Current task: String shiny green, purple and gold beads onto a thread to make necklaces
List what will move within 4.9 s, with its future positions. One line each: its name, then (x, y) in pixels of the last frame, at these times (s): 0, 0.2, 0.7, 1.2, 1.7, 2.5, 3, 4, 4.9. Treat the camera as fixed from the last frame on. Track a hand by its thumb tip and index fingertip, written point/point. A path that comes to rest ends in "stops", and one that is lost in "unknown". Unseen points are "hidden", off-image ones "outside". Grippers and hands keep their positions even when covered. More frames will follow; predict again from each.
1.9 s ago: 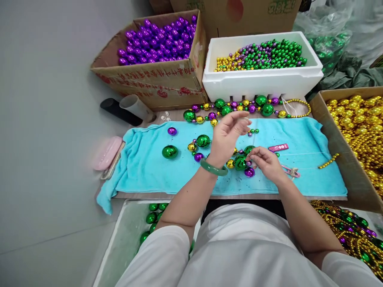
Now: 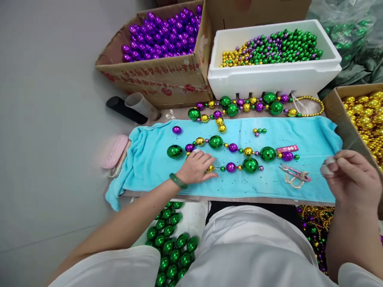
long threading needle: (324, 120) (320, 118) (266, 143) (254, 151) (254, 151) (255, 151) (265, 143) (270, 136) (263, 141)
medium gold bead: (222, 128) (222, 128) (232, 118) (232, 122) (233, 123) (235, 123) (272, 150) (281, 149) (271, 151)
small green bead: (260, 131) (260, 131) (260, 131) (260, 131) (260, 131) (260, 131) (260, 131) (256, 113) (251, 120)
left hand: (216, 170)/(215, 159) (223, 135)/(221, 130) (233, 121)/(235, 117) (227, 116)/(232, 120) (227, 119)/(230, 122) (229, 121)/(232, 122) (263, 140)/(262, 133) (254, 110)/(259, 110) (254, 116)/(258, 119)
right hand: (342, 161)/(344, 157) (306, 155)/(306, 154) (278, 164)/(274, 163) (271, 168)/(267, 170) (268, 169)/(265, 170) (271, 167)/(267, 168) (274, 159)/(273, 160) (284, 158)/(282, 159) (276, 160)/(275, 161)

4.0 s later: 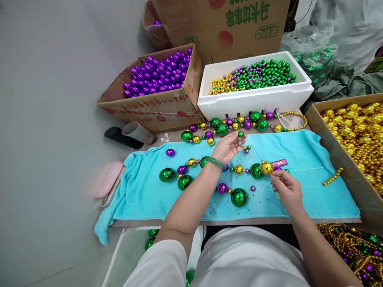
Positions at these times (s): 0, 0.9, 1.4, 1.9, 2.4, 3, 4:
long threading needle: (257, 155) (251, 159) (264, 152) (232, 166) (232, 168) (232, 166) (273, 148)
medium gold bead: (266, 168) (260, 170) (273, 167) (252, 175) (249, 180) (249, 178) (278, 163)
medium purple bead: (170, 152) (170, 152) (170, 152) (193, 147) (209, 149) (213, 154) (272, 143)
small green bead: (241, 135) (237, 142) (266, 158) (242, 168) (239, 174) (239, 172) (274, 153)
left hand: (238, 132)/(243, 132) (238, 139)/(242, 141) (173, 151)/(171, 150) (189, 143)/(196, 138) (204, 145)/(205, 141) (216, 156)/(204, 144) (245, 147)/(248, 146)
right hand: (272, 177)/(271, 177) (265, 179)/(265, 179) (272, 177)/(273, 176) (255, 186)/(254, 185) (253, 192)/(252, 192) (252, 189)/(251, 190) (279, 175)/(279, 175)

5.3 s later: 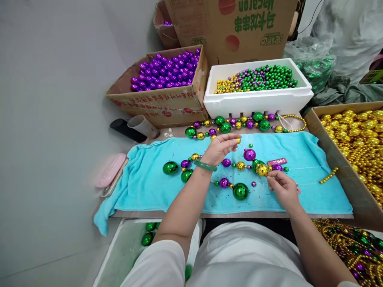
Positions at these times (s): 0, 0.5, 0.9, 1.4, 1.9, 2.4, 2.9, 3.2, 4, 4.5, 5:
long threading needle: (253, 158) (251, 159) (254, 159) (265, 158) (297, 116) (253, 160) (255, 160) (256, 158) (272, 138) (261, 152) (259, 153)
medium gold bead: (262, 170) (256, 180) (254, 187) (262, 188) stops
medium purple bead: (250, 155) (254, 170) (250, 177) (268, 178) stops
large green bead: (171, 168) (171, 168) (171, 168) (171, 168) (173, 160) (228, 138) (233, 136) (243, 141) (280, 155) (271, 164) (269, 165)
small gold bead: (238, 140) (253, 165) (253, 176) hidden hidden hidden hidden hidden hidden hidden hidden
small light purple bead: (249, 152) (249, 152) (249, 152) (249, 152) (249, 152) (249, 152) (249, 152) (249, 152) (248, 142) (248, 134) (246, 136)
left hand: (240, 142)/(241, 138) (253, 148)/(254, 150) (253, 139)/(254, 141) (178, 151)/(179, 147) (179, 155)/(177, 150) (225, 131)/(226, 133) (233, 134)/(230, 128) (253, 148)/(231, 123) (252, 155)/(253, 153) (245, 135)/(249, 132) (245, 135)/(249, 133)
right hand: (267, 177)/(267, 178) (267, 181)/(266, 175) (258, 172)/(256, 169) (274, 171)/(274, 169) (297, 156)/(299, 157) (267, 180)/(267, 181) (270, 178)/(269, 181) (267, 175)/(267, 177) (284, 166)/(283, 169) (278, 174)/(277, 177) (277, 176)/(277, 178)

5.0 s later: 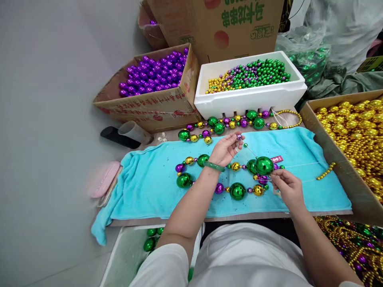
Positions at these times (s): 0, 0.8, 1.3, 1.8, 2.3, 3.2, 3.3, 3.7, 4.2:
long threading needle: (253, 154) (254, 144) (247, 151) (248, 152) (249, 152) (253, 155) (254, 155) (257, 151) (261, 147)
medium gold bead: (208, 140) (219, 137) (228, 134) (232, 135) (233, 134) (245, 141) (246, 141) (254, 147) (259, 143)
large green bead: (264, 166) (266, 161) (259, 165) (260, 166) (260, 166) (261, 164) (261, 165) (265, 164) (271, 163)
small light purple bead: (239, 137) (258, 149) (250, 154) (250, 154) (250, 155) (252, 154) (253, 155) (258, 155) (264, 151)
left hand: (237, 136)/(241, 134) (218, 140)/(218, 138) (223, 128)/(230, 132) (226, 129)/(235, 134) (227, 128)/(235, 133) (245, 143)/(245, 133) (245, 142)/(245, 133) (251, 162)/(257, 148) (248, 139)/(251, 137)
right hand: (273, 176)/(273, 178) (272, 172)/(272, 173) (267, 174)/(268, 178) (269, 176)/(268, 180) (269, 176)/(269, 179) (267, 172)/(266, 174) (267, 172)/(266, 174) (269, 170)/(269, 172) (276, 171)/(277, 172)

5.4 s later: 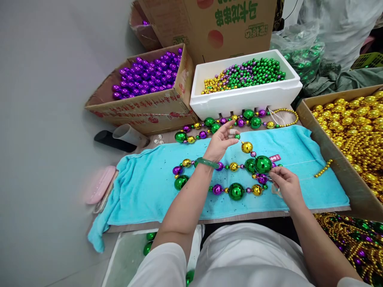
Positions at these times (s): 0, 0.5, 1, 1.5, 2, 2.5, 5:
green, purple and gold bead strand: (219, 177) (219, 177) (221, 181) (216, 183) (214, 182) (214, 182) (204, 161)
long threading needle: (251, 152) (251, 151) (245, 146) (245, 110) (260, 108) (265, 110) (356, 107)
medium gold bead: (247, 147) (250, 151) (241, 182) (225, 177) (223, 172) (220, 173) (180, 202)
large green bead: (263, 164) (261, 170) (245, 188) (230, 184) (223, 186) (219, 185) hidden
small green bead: (238, 136) (245, 139) (244, 160) (239, 149) hidden hidden (187, 202)
left hand: (239, 142)/(238, 123) (245, 135)/(243, 135) (251, 121)/(251, 120) (236, 117)/(238, 110) (244, 141)/(246, 143) (238, 145)/(242, 146) (182, 196)/(181, 188)
right hand: (269, 172)/(271, 174) (264, 175)/(265, 170) (248, 157)/(245, 152) (237, 141)/(243, 142) (243, 127)/(250, 127) (244, 127)/(245, 131) (334, 131)/(334, 138)

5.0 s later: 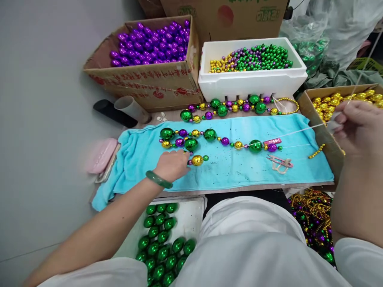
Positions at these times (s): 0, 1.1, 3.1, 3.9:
green, purple and gold bead strand: (206, 142) (204, 145) (193, 134) (195, 134)
long threading needle: (357, 84) hidden hidden (266, 68)
large green bead: hidden (179, 164) (165, 155) (165, 155)
left hand: (189, 167)/(187, 161) (188, 166)/(184, 151) (214, 143)/(216, 140) (264, 146)/(260, 149)
right hand: (335, 106)/(335, 111) (329, 136)/(329, 138) unknown

